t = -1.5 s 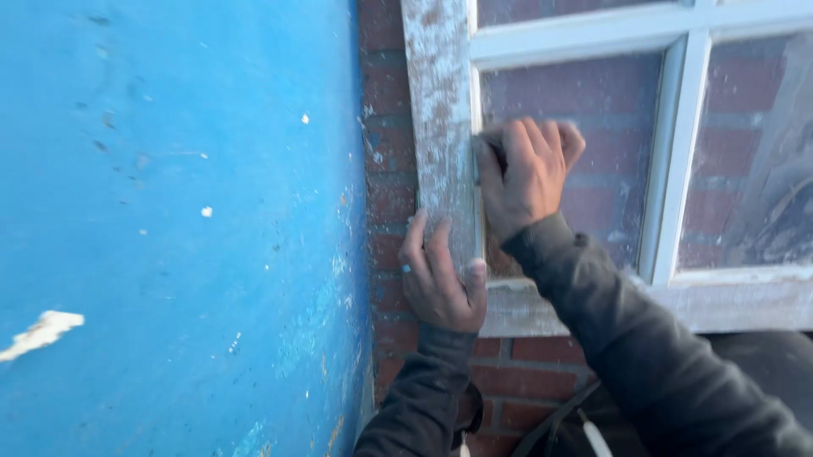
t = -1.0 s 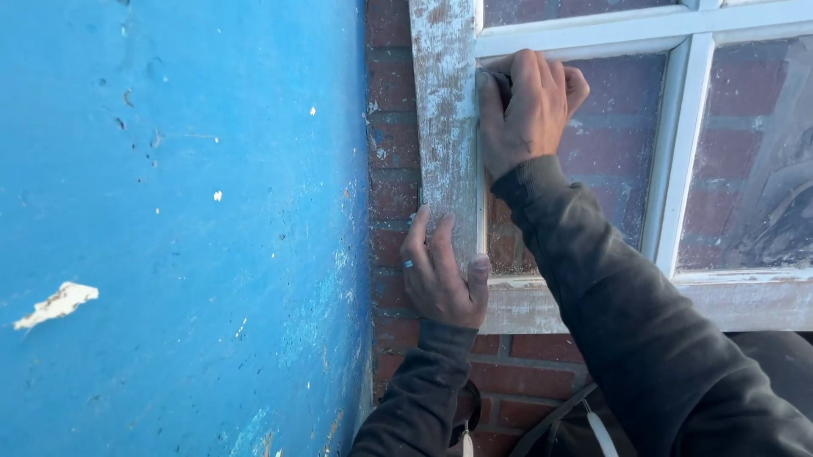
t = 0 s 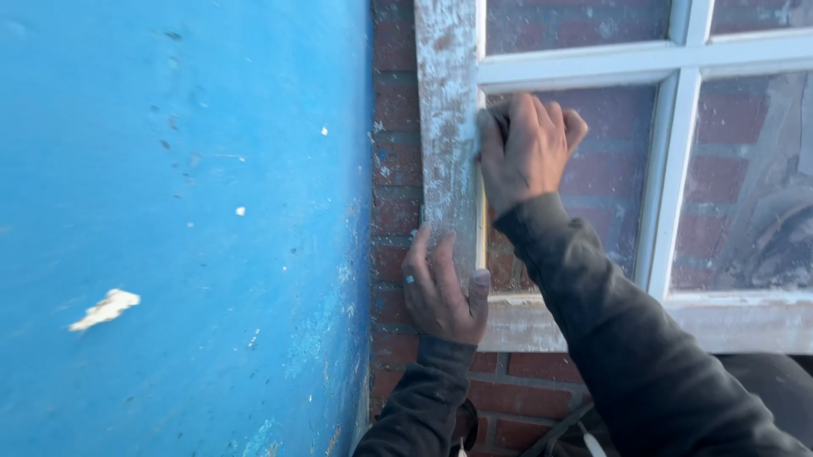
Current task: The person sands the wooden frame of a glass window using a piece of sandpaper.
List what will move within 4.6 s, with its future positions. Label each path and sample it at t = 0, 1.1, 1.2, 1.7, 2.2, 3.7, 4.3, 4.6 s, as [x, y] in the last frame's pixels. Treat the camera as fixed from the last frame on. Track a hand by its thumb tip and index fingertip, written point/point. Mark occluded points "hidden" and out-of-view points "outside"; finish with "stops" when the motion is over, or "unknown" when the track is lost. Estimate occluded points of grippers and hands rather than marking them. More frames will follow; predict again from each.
folded reddish sandpaper: [497, 119] [484, 265] [484, 270] [488, 273] [485, 279] [486, 284] [487, 186] [487, 268]
right hand: [489, 122]/[502, 121] [488, 250]/[495, 256] [485, 269]/[493, 266] [484, 292]/[489, 265] [480, 277]/[489, 261] [476, 278]/[487, 267] [484, 197]/[492, 194] [477, 261]/[492, 263]

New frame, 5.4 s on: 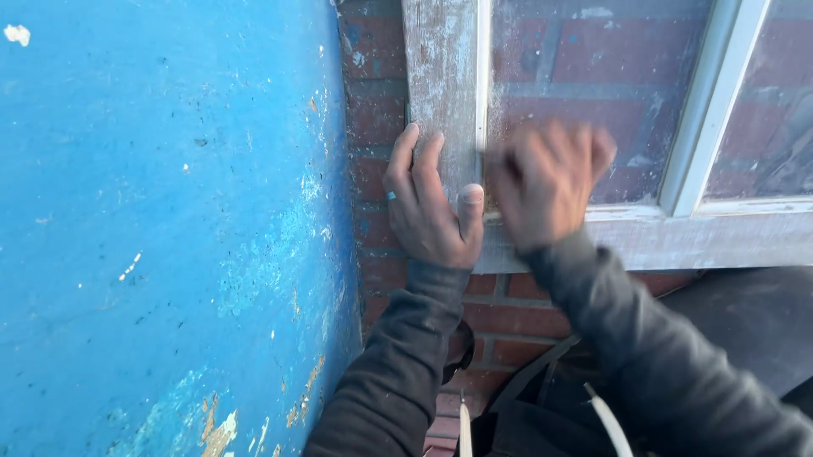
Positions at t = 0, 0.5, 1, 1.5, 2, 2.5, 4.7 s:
folded reddish sandpaper: [503, 163] [500, 18] outside [623, 182] [743, 90] outside outside
left hand: [474, 184]/[434, 129] [472, 189]/[435, 137] [472, 191]/[437, 140] [539, 211]/[492, 164] [702, 103]/[747, 75] outside outside
right hand: [491, 151]/[505, 159] [488, 37]/[507, 55] [498, 39]/[502, 48] [634, 193]/[641, 180] [722, 175]/[736, 114] [621, 197]/[663, 113] [632, 188]/[659, 117]

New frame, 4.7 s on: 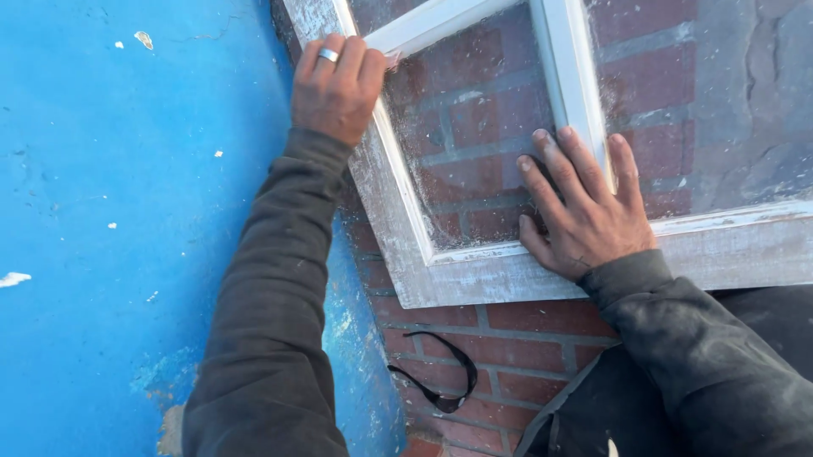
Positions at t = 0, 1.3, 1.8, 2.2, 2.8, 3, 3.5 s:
folded reddish sandpaper: [390, 60] hidden [396, 74] [465, 16] [415, 38] [448, 33] [389, 49]

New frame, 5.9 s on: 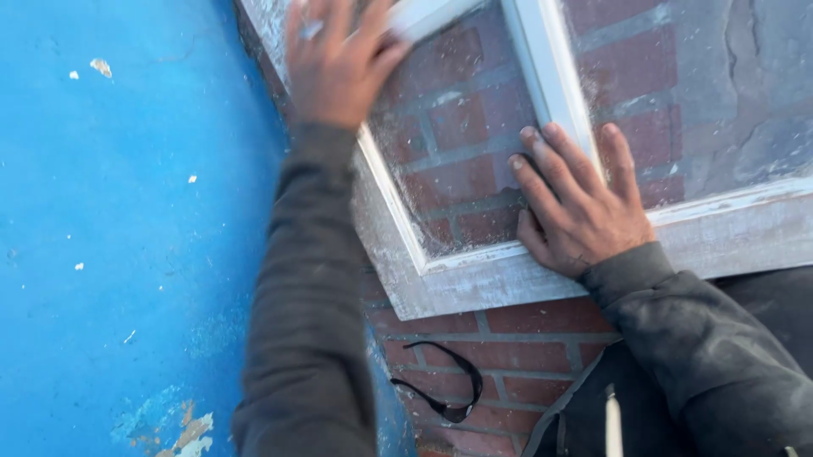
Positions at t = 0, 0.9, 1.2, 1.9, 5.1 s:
folded reddish sandpaper: [387, 39] [419, 20] [455, 0] [430, 7] [379, 48]
left hand: [389, 61]/[368, 1] [434, 39]/outside [458, 32]/[430, 16] [445, 33]/outside [403, 63]/[377, 37]

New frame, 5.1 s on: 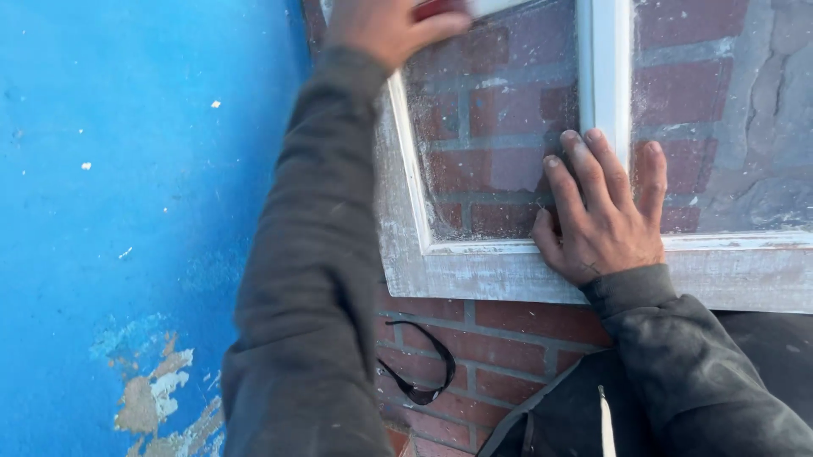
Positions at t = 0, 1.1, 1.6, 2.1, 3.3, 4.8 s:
folded reddish sandpaper: [440, 9] [402, 44] [447, 38] [408, 40] [575, 1] [453, 44]
left hand: [462, 30]/outside [440, 159]/[388, 107] [446, 164]/[393, 108] [448, 163]/[393, 109] [451, 160]/[397, 104] [451, 156]/[402, 108]
right hand: [547, 214]/[556, 161] [407, 52]/[423, 13] [445, 54]/[464, 12] [412, 57]/[425, 29] [576, 3]/outside [464, 34]/[471, 23]

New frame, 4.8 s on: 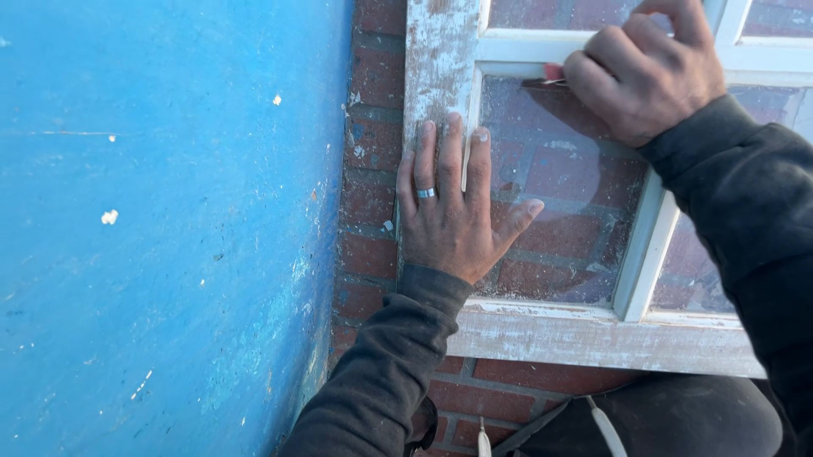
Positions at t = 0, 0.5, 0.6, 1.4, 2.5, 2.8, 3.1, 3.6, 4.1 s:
folded reddish sandpaper: [549, 77] [509, 73] [508, 81] [490, 83] [553, 83] [528, 76] [550, 74] [479, 81] [673, 182]
left hand: [538, 203]/[480, 133] [539, 203]/[481, 134] [540, 203]/[480, 134] [539, 206]/[480, 137] [539, 207]/[480, 136] [541, 205]/[482, 133] [537, 204]/[478, 133] [543, 198]/[483, 128] [546, 205]/[502, 144]
right hand: [567, 72]/[581, 64] [550, 86]/[561, 67] [533, 95]/[544, 70] [529, 85]/[541, 68] [577, 88]/[603, 76] [548, 89]/[580, 78] [585, 87]/[593, 75] [527, 78]/[520, 59] [660, 196]/[677, 183]

